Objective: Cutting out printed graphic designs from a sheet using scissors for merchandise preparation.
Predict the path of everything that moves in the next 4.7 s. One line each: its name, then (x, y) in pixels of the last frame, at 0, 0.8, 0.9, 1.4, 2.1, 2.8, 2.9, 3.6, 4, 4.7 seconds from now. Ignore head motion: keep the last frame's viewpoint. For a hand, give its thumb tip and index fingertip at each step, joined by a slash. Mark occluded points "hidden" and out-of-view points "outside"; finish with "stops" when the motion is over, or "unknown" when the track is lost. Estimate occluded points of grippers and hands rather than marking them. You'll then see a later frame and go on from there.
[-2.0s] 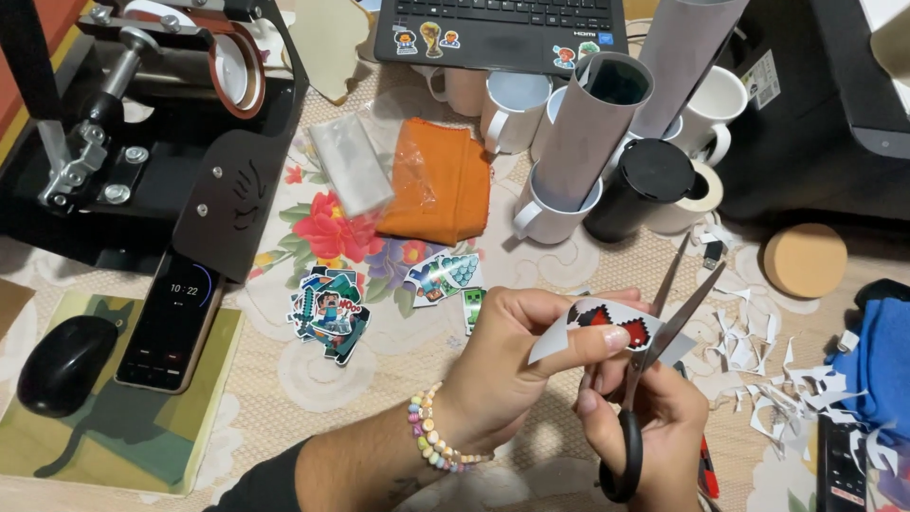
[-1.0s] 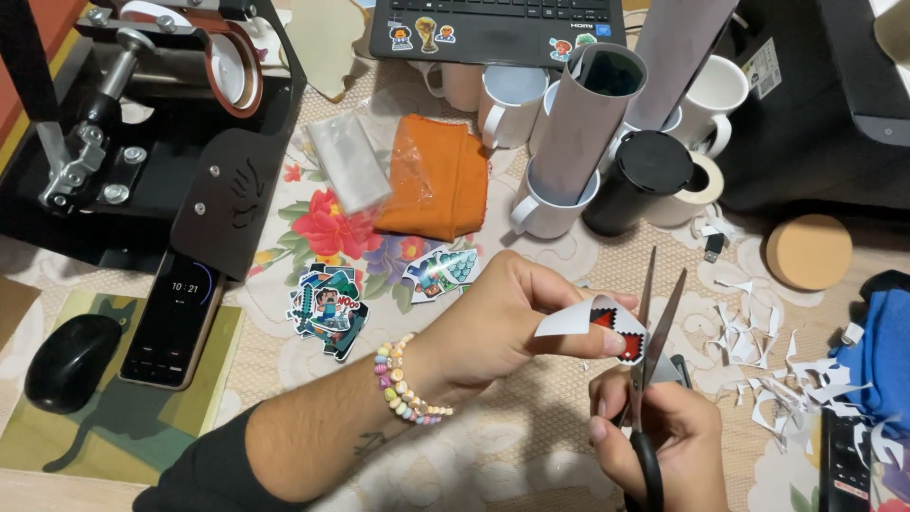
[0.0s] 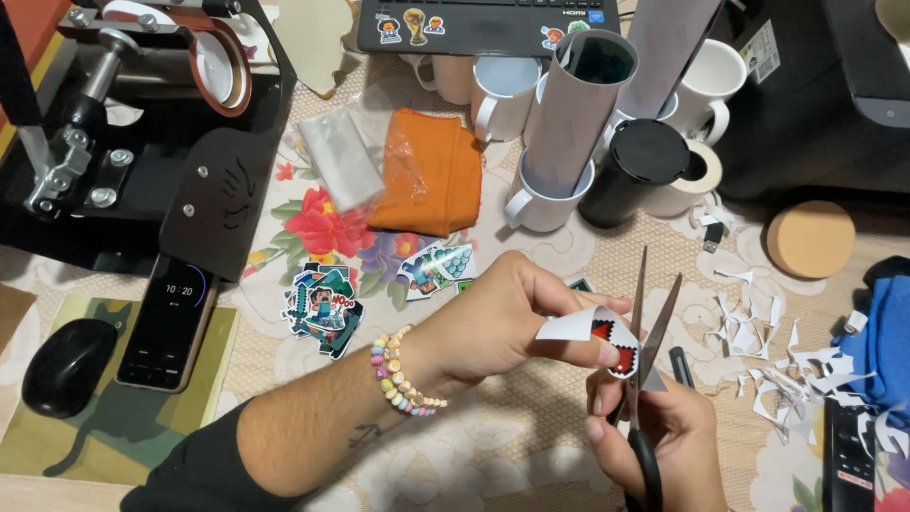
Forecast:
black-handled scissors: (633, 387) (648, 383) (641, 386) (602, 430) (628, 376) (625, 379) (624, 379) (619, 378) stops
pixel hearts sticker strip: (604, 337) (619, 338) (621, 340) (590, 280) (614, 307) (616, 307) (615, 306) (613, 304) (616, 308) (608, 308)
left hand: (611, 362)/(617, 351) (627, 354)/(602, 337) (625, 360)/(600, 341) (596, 296)/(572, 252) (614, 338)/(611, 282) (611, 339)/(618, 279) (610, 341)/(617, 281) (584, 326)/(617, 276) (590, 323)/(620, 282) (587, 319)/(629, 277)
right hand: (584, 419)/(602, 418) (596, 424)/(616, 426) (592, 420)/(608, 422) (557, 472)/(581, 472) (580, 409)/(593, 408) (578, 407)/(593, 404) (576, 408)/(592, 405) (572, 411)/(587, 409) (575, 407)/(589, 409) (568, 418)/(586, 420)

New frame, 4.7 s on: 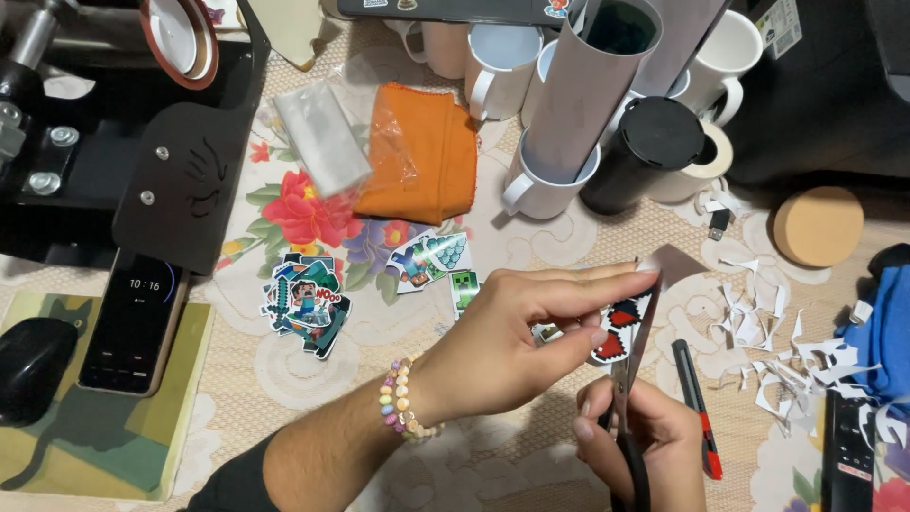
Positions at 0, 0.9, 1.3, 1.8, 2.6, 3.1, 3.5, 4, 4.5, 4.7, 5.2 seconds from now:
black-handled scissors: (621, 384) (620, 379) (616, 372) (622, 374) (609, 377) (607, 377) (606, 381) stops
pixel hearts sticker strip: (626, 313) (625, 297) (628, 305) (629, 310) (616, 319) (614, 324) (613, 330) (615, 329) (603, 328) stops
left hand: (601, 325)/(650, 279) (608, 319)/(612, 333) (601, 327)/(606, 329) (605, 332)/(605, 341) (589, 337)/(590, 341) (590, 339)/(589, 345) (590, 343)/(593, 347) (591, 343)/(595, 347) (588, 329)/(586, 340) (592, 331)/(583, 344) (596, 333)/(585, 341)
right hand: (572, 422)/(590, 424) (571, 400)/(589, 402) (568, 395)/(587, 400) (572, 398)/(589, 399) (566, 411)/(584, 412) (567, 415)/(587, 417) (566, 420)/(583, 416) (568, 417)/(586, 414) stops

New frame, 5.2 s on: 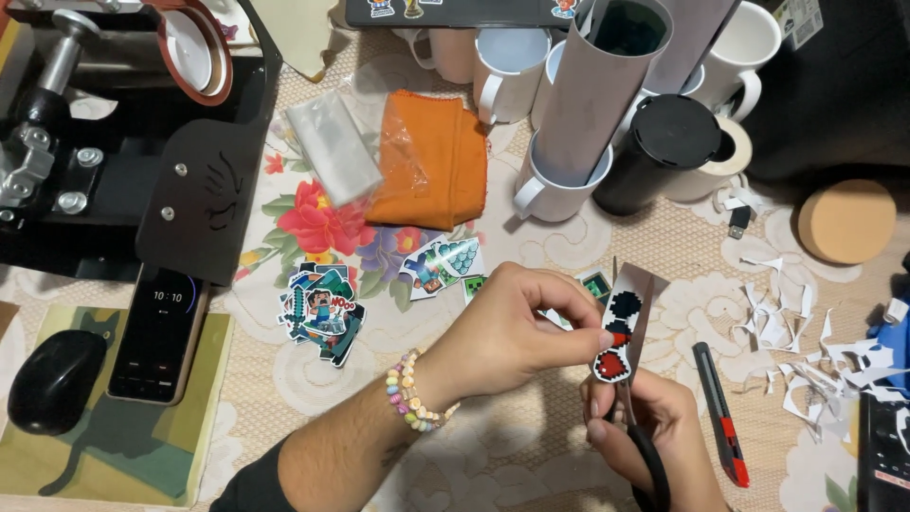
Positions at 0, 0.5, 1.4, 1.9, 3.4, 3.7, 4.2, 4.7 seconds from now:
black-handled scissors: (626, 388) (628, 390) (638, 377) (638, 371) (640, 373) (651, 354) (644, 355) (636, 373)
left hand: (609, 337)/(599, 345) (613, 338)/(600, 355) (630, 337)/(619, 375) (634, 344)/(615, 388) (619, 335)/(616, 323) (612, 332)/(633, 281) (607, 321)/(629, 273) (613, 336)/(641, 277)
right hand: (586, 418)/(600, 419) (587, 418)/(607, 418) (594, 403)/(608, 404) (591, 397)/(608, 403) (600, 395)/(606, 404) (609, 380)/(611, 402) (604, 381)/(612, 396) (591, 389)/(602, 402)

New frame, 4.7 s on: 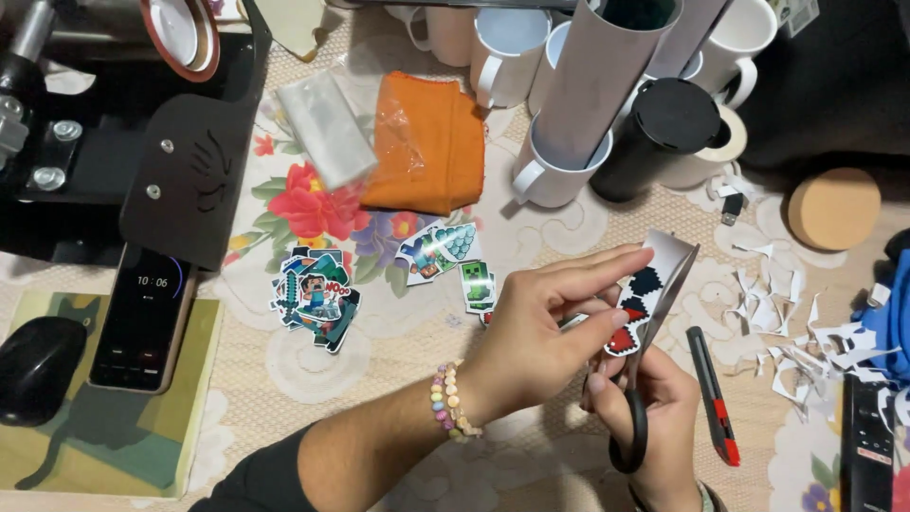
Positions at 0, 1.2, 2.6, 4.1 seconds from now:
pixel hearts sticker strip: (634, 310) (631, 312) (612, 318) (620, 333)
left hand: (617, 317)/(646, 257) (611, 314)/(651, 251) (611, 307)/(611, 316) (620, 320)/(618, 324)
right hand: (592, 372)/(602, 385) (587, 380)/(602, 391) (577, 384)/(599, 394) (584, 389)/(599, 393)

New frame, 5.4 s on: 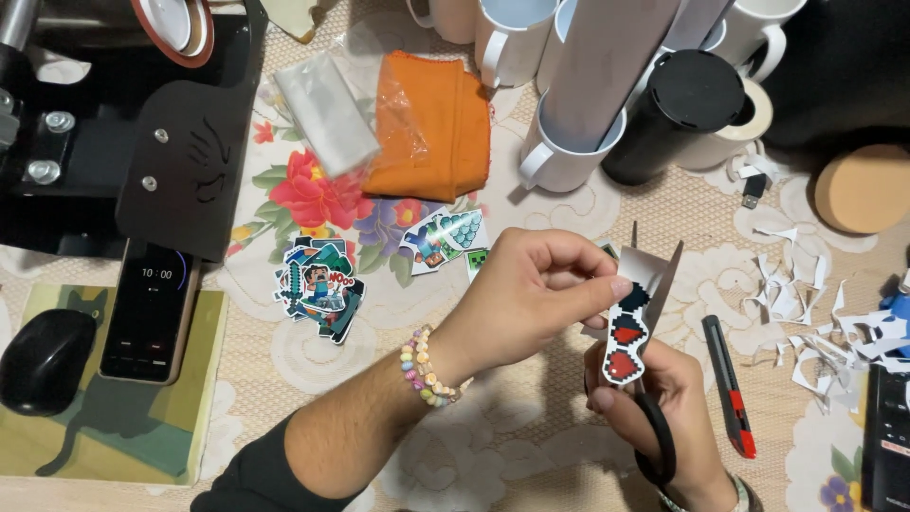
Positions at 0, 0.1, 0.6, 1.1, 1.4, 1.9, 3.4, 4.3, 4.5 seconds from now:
black-handled scissors: (637, 367) (639, 365) (642, 362) (647, 357) (651, 352) (649, 344) stops
pixel hearts sticker strip: (627, 331) (630, 332) (634, 333) (642, 332) (651, 330) (659, 324) (633, 331) (627, 337) (626, 338)
left hand: (625, 286)/(615, 296) (627, 290)/(618, 296) (628, 294)/(616, 298) (629, 293)/(619, 300) (631, 291)/(617, 306) (639, 291)/(611, 319) (633, 284)/(635, 290) (639, 305)/(639, 305) (638, 305)/(641, 304)
right hand: (590, 391)/(582, 338) (591, 389)/(585, 339) (594, 383)/(605, 385) (596, 379)/(611, 382) (600, 372)/(615, 383) (598, 366)/(614, 374) (604, 377)/(610, 376) (607, 368)/(619, 366) (607, 359)/(609, 358)

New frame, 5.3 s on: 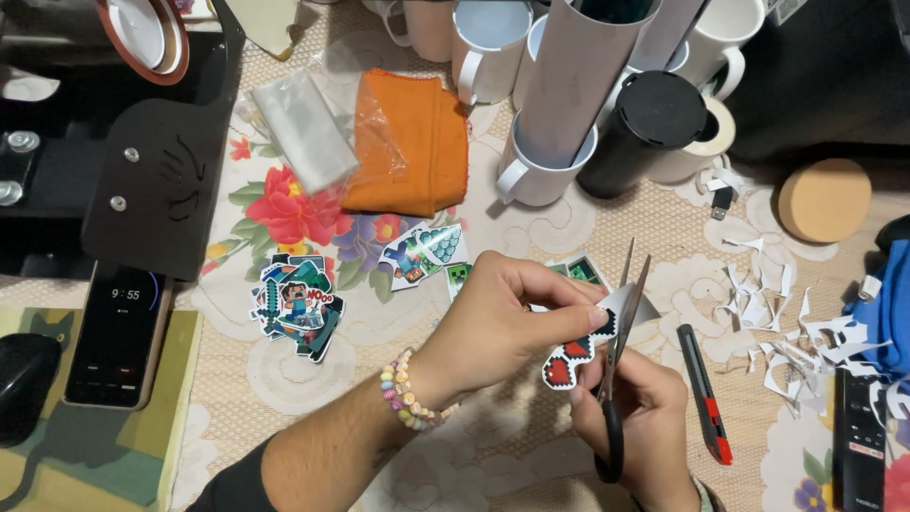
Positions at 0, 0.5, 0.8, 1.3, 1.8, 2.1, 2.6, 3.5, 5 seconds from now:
black-handled scissors: (610, 363) (610, 364) (611, 365) (610, 373) (610, 388) (609, 401) (639, 362) (607, 334) (628, 348)
pixel hearts sticker strip: (579, 347) (575, 354) (573, 356) (566, 364) (546, 374) (537, 386) (588, 325) (559, 286) (571, 295)
left hand: (599, 316)/(598, 323) (596, 325)/(594, 331) (599, 328)/(593, 333) (595, 339)/(591, 348) (588, 356)/(572, 367) (575, 369)/(570, 375) (499, 273)/(622, 309) (593, 306)/(551, 355) (607, 315)/(583, 354)
right hand: (570, 383)/(589, 397) (568, 385)/(593, 400) (567, 390)/(590, 397) (567, 401)/(589, 406) (572, 422)/(597, 431) (581, 437)/(605, 443) (587, 401)/(607, 407) (555, 355)/(573, 364) (579, 382)/(597, 388)

